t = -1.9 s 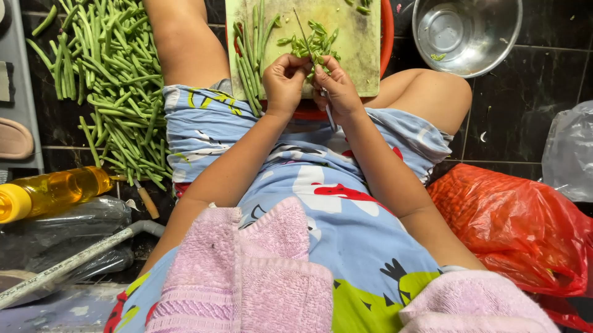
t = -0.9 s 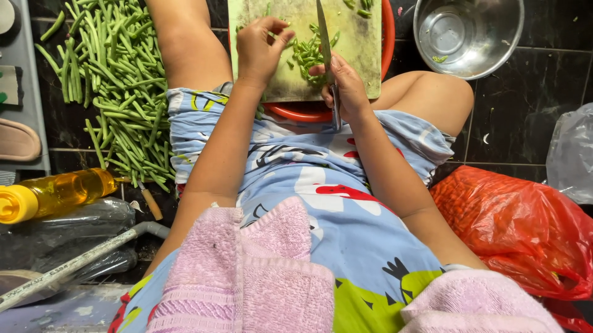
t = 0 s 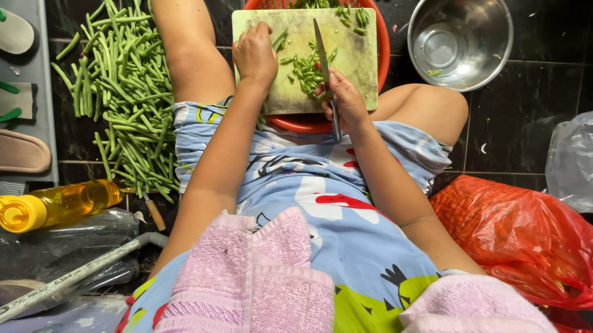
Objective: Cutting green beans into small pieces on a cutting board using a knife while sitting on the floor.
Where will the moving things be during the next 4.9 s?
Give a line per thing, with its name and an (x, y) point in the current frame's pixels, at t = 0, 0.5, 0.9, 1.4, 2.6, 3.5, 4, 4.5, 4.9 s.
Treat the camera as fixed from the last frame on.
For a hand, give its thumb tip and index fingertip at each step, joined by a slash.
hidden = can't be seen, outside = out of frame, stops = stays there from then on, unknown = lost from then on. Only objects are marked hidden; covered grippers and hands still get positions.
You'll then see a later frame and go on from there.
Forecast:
kitchen knife with metal handle: (326, 80) (329, 81) (331, 77) (328, 82) (316, 88) (319, 88) (323, 90) (304, 97) (302, 98)
small bunch of whole green beans: (251, 93) (251, 93) (251, 93) (251, 93) (291, 104) (296, 106) (298, 112) (284, 106) (284, 107)
short green bean end piece: (280, 43) (286, 61) stops
left hand: (266, 47)/(269, 33) (251, 115)/(240, 142) (245, 184)/(221, 211) (245, 101)/(230, 117) (304, 116)/(309, 100) (308, 92)/(314, 90) (312, 102)/(317, 100) (299, 93)/(293, 86) (296, 94)/(297, 83)
right hand: (329, 74)/(316, 65) (333, 77)/(321, 69) (333, 74)/(321, 63) (329, 81)/(319, 71) (320, 89)/(311, 72) (325, 84)/(315, 70) (324, 87)/(311, 83) (305, 102)/(301, 76) (305, 102)/(300, 72)

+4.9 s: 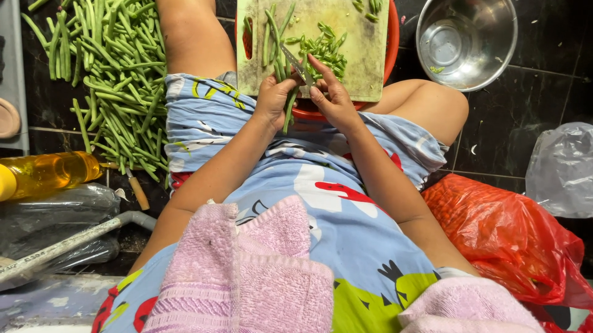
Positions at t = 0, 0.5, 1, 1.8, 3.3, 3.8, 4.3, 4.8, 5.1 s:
kitchen knife with metal handle: (309, 83) (314, 77) (318, 73) (318, 78) (317, 78) (321, 77) (318, 80) (322, 75) (326, 71)
small bunch of whole green beans: (289, 91) (293, 89) (294, 85) (293, 78) (292, 77) (294, 74) (287, 76) (293, 73) (292, 73)
left hand: (300, 78)/(302, 67) (309, 82)/(305, 67) (311, 78)/(307, 70) (310, 63)/(306, 65) (311, 65)/(307, 61) (317, 70)/(314, 66) (307, 64)/(301, 62) (316, 67)/(314, 64) (315, 73)/(311, 68)
right hand: (311, 87)/(309, 55) (314, 80)/(313, 61) (320, 72)/(316, 59) (318, 79)/(313, 53) (316, 77)/(313, 52) (321, 74)/(319, 66) (317, 79)/(311, 56) (322, 74)/(319, 62) (328, 68)/(326, 62)

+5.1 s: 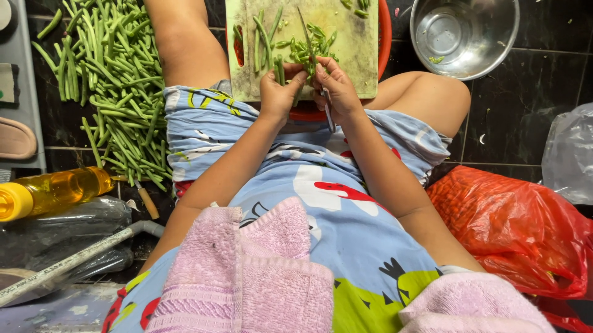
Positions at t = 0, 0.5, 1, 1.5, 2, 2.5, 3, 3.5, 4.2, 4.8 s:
left hand: (306, 73)/(301, 68) (304, 65)/(299, 64) (311, 71)/(306, 68) (302, 61)/(297, 58) (309, 69)/(305, 67) (302, 65)/(297, 64) (302, 64)/(297, 63) (311, 75)/(307, 73) (305, 69)/(301, 62) (303, 63)/(297, 62)
right hand: (317, 67)/(315, 61) (308, 74)/(305, 56) (318, 66)/(316, 65) (308, 77)/(304, 52) (313, 71)/(311, 65) (310, 76)/(303, 58) (307, 78)/(301, 53) (318, 67)/(315, 59) (308, 75)/(305, 57) (311, 76)/(303, 58)

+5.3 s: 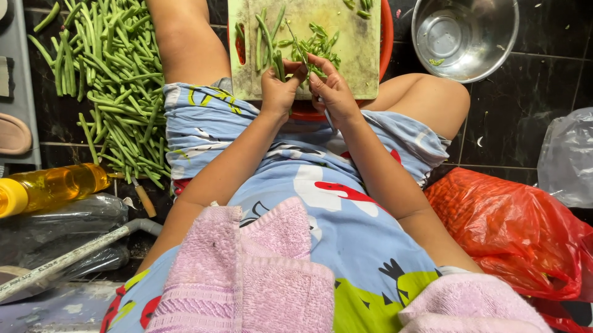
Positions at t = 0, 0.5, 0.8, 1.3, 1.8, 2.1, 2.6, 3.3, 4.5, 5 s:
small bunch of whole green beans: (281, 70) (280, 72) (279, 72) (287, 74) (278, 73) (282, 72) (285, 71) (288, 73) (298, 68) (285, 75)
right hand: (310, 76)/(307, 55) (314, 74)/(308, 54) (310, 76)/(306, 54) (317, 69)/(314, 62) (309, 78)/(304, 53) (309, 76)/(307, 60) (317, 69)/(315, 65) (314, 72)/(313, 68) (312, 79)/(305, 54) (311, 80)/(307, 54)

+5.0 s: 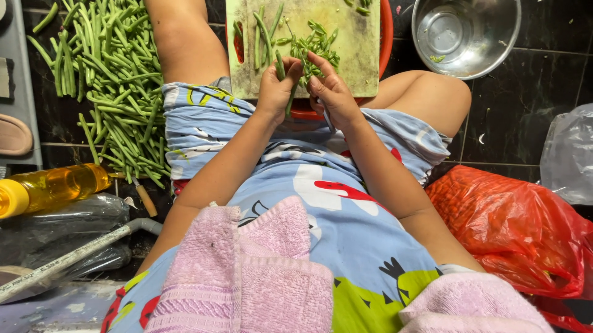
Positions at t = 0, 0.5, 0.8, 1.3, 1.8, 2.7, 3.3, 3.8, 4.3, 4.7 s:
right hand: (310, 79)/(307, 53) (309, 79)/(306, 57) (316, 72)/(311, 62) (315, 72)/(309, 57) (306, 80)/(304, 53) (311, 71)/(309, 63) (312, 74)/(305, 59) (308, 76)/(303, 52) (319, 66)/(318, 60) (316, 68)/(309, 53)

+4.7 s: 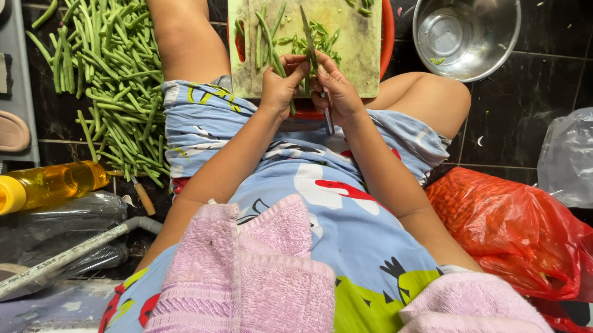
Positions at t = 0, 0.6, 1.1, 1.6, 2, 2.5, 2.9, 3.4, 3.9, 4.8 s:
right hand: (318, 69)/(311, 53) (317, 69)/(316, 64) (314, 73)/(308, 53) (311, 73)/(308, 52) (316, 71)/(311, 55) (311, 74)/(308, 50) (319, 66)/(317, 59) (312, 75)/(310, 49) (314, 71)/(312, 56) (314, 71)/(313, 53)

